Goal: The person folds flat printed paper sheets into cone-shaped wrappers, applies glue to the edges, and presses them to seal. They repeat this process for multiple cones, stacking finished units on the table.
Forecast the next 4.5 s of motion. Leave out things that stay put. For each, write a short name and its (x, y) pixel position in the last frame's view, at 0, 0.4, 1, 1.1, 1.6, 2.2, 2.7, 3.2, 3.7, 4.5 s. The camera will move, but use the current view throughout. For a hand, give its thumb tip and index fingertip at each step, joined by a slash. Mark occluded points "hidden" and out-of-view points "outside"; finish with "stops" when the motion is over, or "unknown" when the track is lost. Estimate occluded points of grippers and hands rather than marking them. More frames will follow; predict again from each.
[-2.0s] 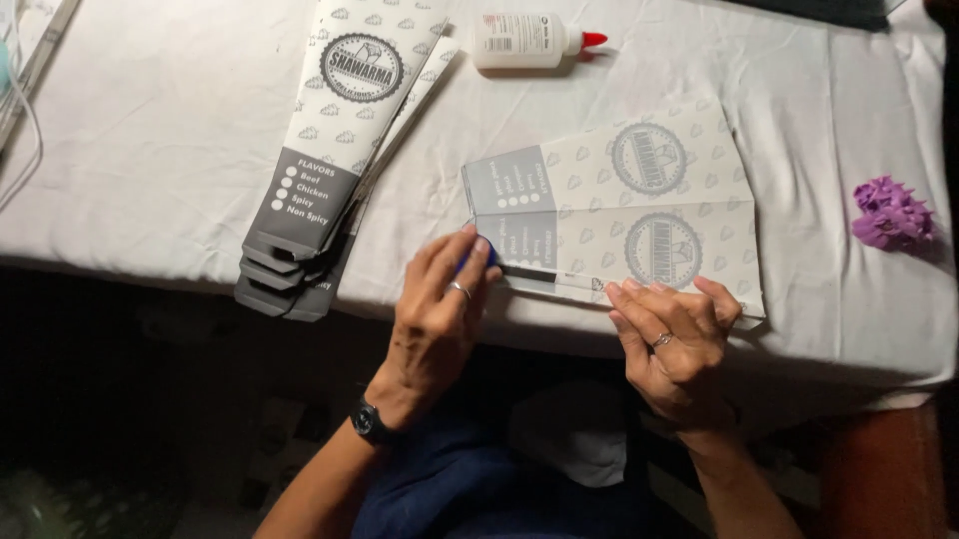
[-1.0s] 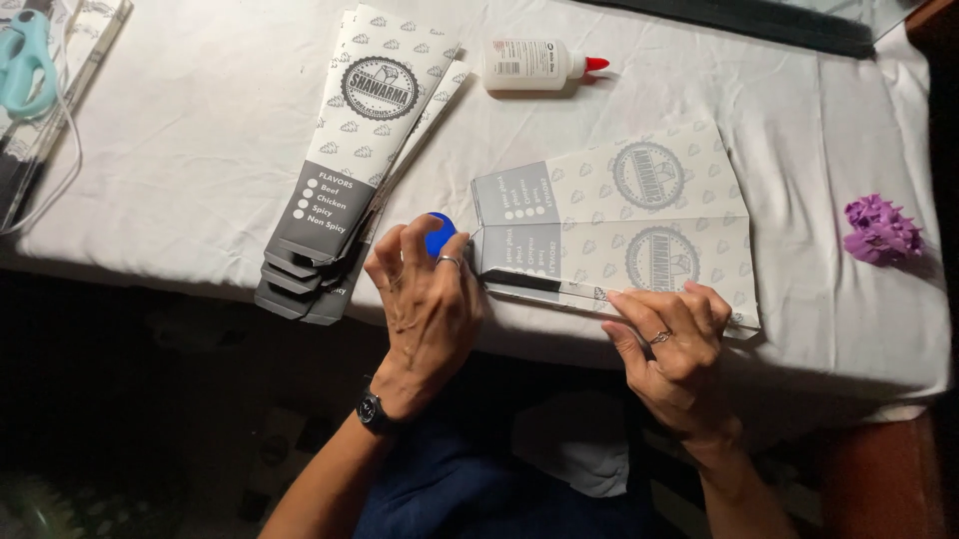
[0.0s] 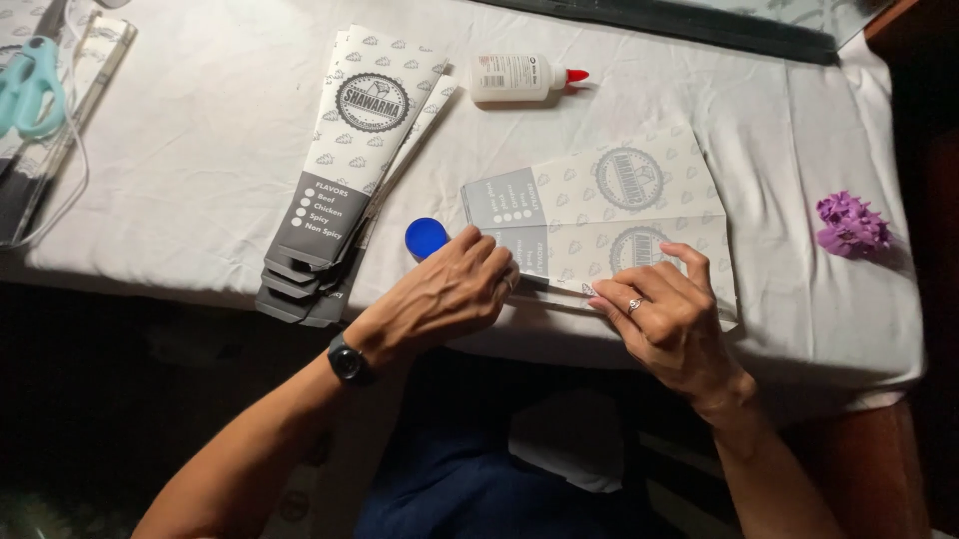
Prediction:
printed shawarma paper wrapper: (602, 229) (600, 227) (590, 203) (590, 200) (593, 210) (590, 228) (597, 230) (602, 233) stops
left hand: (497, 273)/(490, 281) (525, 287)/(541, 276) (541, 296)/(530, 273) (537, 287)/(536, 253) (574, 307)/(544, 252) (572, 306)/(542, 252) (510, 232)/(511, 231) (500, 236)/(501, 249) (501, 238)/(510, 250) (517, 253)/(527, 261)
right hand: (590, 297)/(600, 291) (595, 286)/(600, 284) (573, 248)/(585, 266) (571, 250)/(584, 267) (592, 137)/(595, 139) (571, 233)/(578, 235) (556, 253)/(562, 255) (653, 289)/(646, 288) (670, 300)/(669, 298) (672, 301)/(672, 300)

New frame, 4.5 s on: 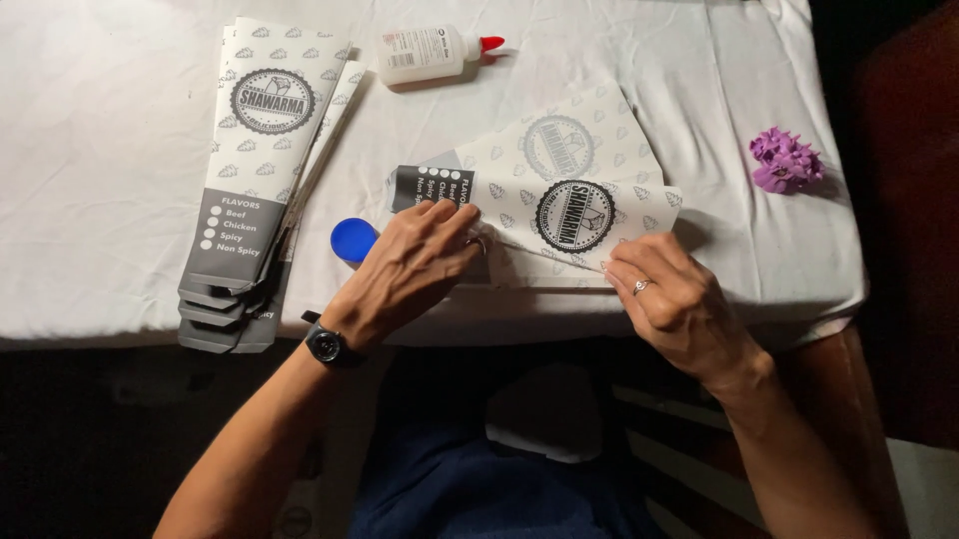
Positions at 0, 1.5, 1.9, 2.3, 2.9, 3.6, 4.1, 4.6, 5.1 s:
small jar with blue lid: (354, 241) (354, 241) (354, 241) (354, 241) (405, 211) (443, 180) (566, 195) (621, 195) (400, 189)
printed shawarma paper wrapper: (536, 214) (533, 208) (528, 210) (521, 213) (551, 201) (536, 212) (519, 219) (516, 216) (524, 222)
left hand: (449, 245)/(461, 252) (496, 245)/(496, 256) (495, 251)/(497, 253) (553, 315)/(527, 240) (549, 299)/(535, 270) (530, 303)/(547, 260) (518, 281)/(540, 250) (500, 279)/(536, 248) (517, 299)/(543, 267)
right hand: (613, 271)/(613, 270) (601, 257)/(591, 260) (594, 262)/(583, 265) (563, 298)/(562, 266) (398, 236)/(380, 214) (432, 196)/(415, 173) (551, 216)/(537, 187) (599, 212)/(590, 184) (391, 206)/(382, 187)

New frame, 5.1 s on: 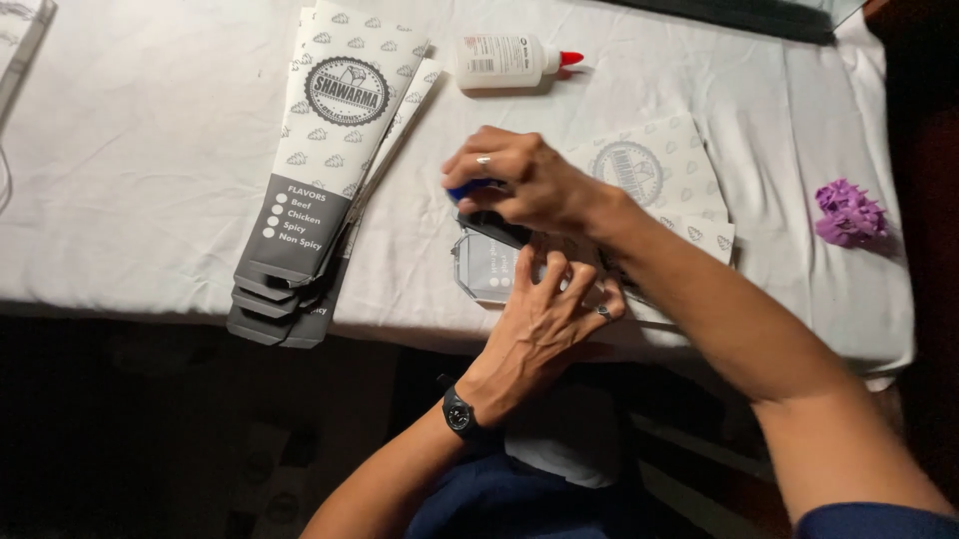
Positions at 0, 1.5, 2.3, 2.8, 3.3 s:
small jar with blue lid: (472, 192) (511, 205) (805, 265) stops
printed shawarma paper wrapper: (596, 240) (608, 245) (607, 244) (311, 141) (339, 142)
left hand: (577, 316)/(613, 288) (592, 331)/(614, 293) (583, 269)/(640, 264) (315, 148)/(296, 87) (369, 237)/(334, 207)
right hand: (466, 209)/(458, 188) (510, 220)/(499, 194) (804, 269)/(812, 251) (800, 264)/(812, 248) (787, 263)/(808, 245)

